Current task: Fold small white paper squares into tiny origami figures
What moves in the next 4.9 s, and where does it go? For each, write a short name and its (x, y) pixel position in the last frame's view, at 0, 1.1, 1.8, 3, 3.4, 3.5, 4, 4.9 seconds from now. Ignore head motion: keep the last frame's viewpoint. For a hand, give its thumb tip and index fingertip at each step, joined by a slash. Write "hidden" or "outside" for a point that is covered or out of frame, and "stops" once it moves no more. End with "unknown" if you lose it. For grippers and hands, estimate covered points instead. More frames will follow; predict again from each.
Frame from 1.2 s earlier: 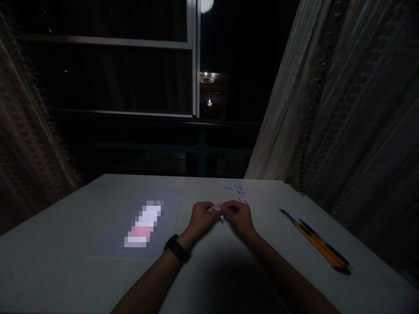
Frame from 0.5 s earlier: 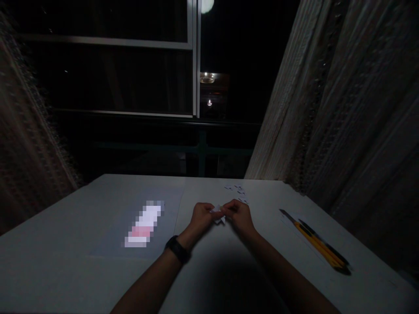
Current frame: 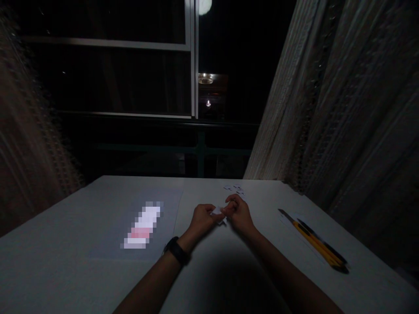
small folded white paper: (219, 214) (215, 209) (219, 215) (215, 210) (219, 204) (219, 206) (220, 201) (221, 202)
left hand: (224, 216)/(219, 217) (219, 208)/(216, 205) (222, 210)/(218, 213) (216, 202)/(214, 209) (212, 203)/(212, 194) (214, 205)/(216, 198) (216, 205)/(217, 199) (220, 210)/(219, 206)
right hand: (221, 208)/(227, 202) (218, 212)/(220, 201) (220, 215)/(220, 207) (218, 209)/(219, 209) (227, 205)/(224, 204) (228, 206)/(223, 205) (226, 207)/(225, 193) (224, 212)/(223, 207)

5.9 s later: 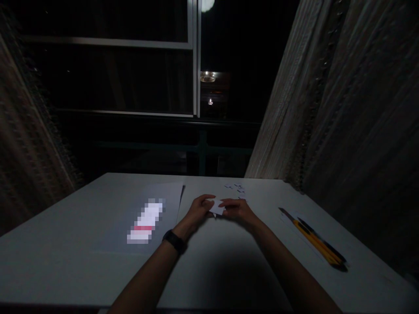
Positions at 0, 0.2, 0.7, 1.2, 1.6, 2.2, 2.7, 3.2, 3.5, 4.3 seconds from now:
small folded white paper: (217, 207) (217, 207) (218, 206) (217, 201) (222, 198) (221, 197) (221, 197) (221, 199) (221, 199) (219, 204)
left hand: (217, 202)/(216, 198) (218, 203)/(216, 197) (216, 206)/(216, 197) (222, 208)/(220, 195) (222, 206)/(223, 207) (222, 204)/(221, 203) (221, 204)/(218, 194) (219, 204)/(217, 202) stops
right hand: (224, 214)/(221, 207) (223, 213)/(220, 207) (222, 213)/(220, 208) (224, 212)/(221, 207) (224, 208)/(223, 203) (224, 206)/(224, 201) (225, 206)/(226, 200) (226, 205)/(226, 200) (226, 205)/(226, 199) (224, 209)/(224, 205)

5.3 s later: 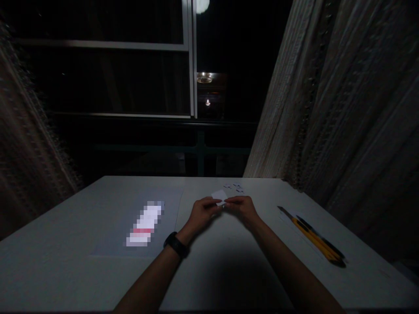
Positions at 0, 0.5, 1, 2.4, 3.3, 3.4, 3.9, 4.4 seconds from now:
left hand: (222, 208)/(223, 203) (220, 203)/(222, 205) (222, 206)/(217, 194) (221, 204)/(217, 193) (223, 207)/(217, 195) (222, 205)/(216, 195) (220, 207)/(213, 196) (219, 206)/(213, 198)

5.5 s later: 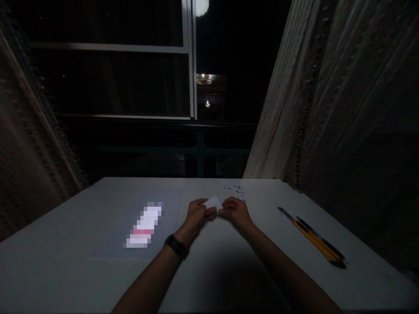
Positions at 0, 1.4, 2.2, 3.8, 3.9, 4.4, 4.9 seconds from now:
small folded white paper: (213, 203) (214, 204) (212, 203) (222, 201) (221, 201) (220, 200) (216, 202)
right hand: (219, 212)/(224, 207) (220, 210)/(227, 208) (220, 210)/(225, 207) (227, 207)/(238, 204) (227, 207)/(239, 203) (224, 207)/(233, 204) (221, 212)/(229, 207)

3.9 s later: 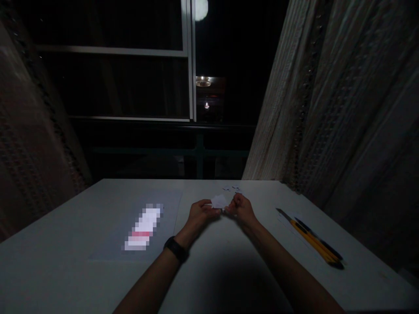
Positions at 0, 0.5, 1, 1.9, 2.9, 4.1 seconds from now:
left hand: (221, 212)/(215, 204) (219, 208)/(212, 199) (216, 211)/(211, 199) (217, 205)/(213, 211) (212, 201)/(210, 198) (217, 206)/(214, 202)
right hand: (225, 208)/(237, 205) (222, 208)/(231, 205) (219, 213)/(227, 208) unknown

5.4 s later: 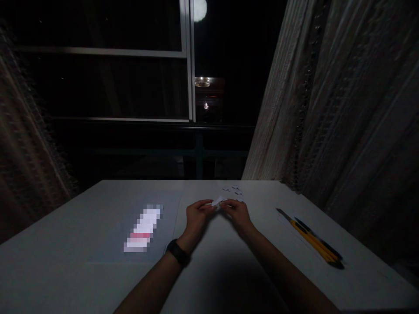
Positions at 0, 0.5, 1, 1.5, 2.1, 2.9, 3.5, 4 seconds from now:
left hand: (218, 208)/(213, 202) (219, 208)/(213, 201) (217, 205)/(214, 201) (219, 204)/(213, 198) (222, 208)/(217, 200) (223, 206)/(225, 219) (221, 208)/(222, 219) (221, 207)/(221, 219)

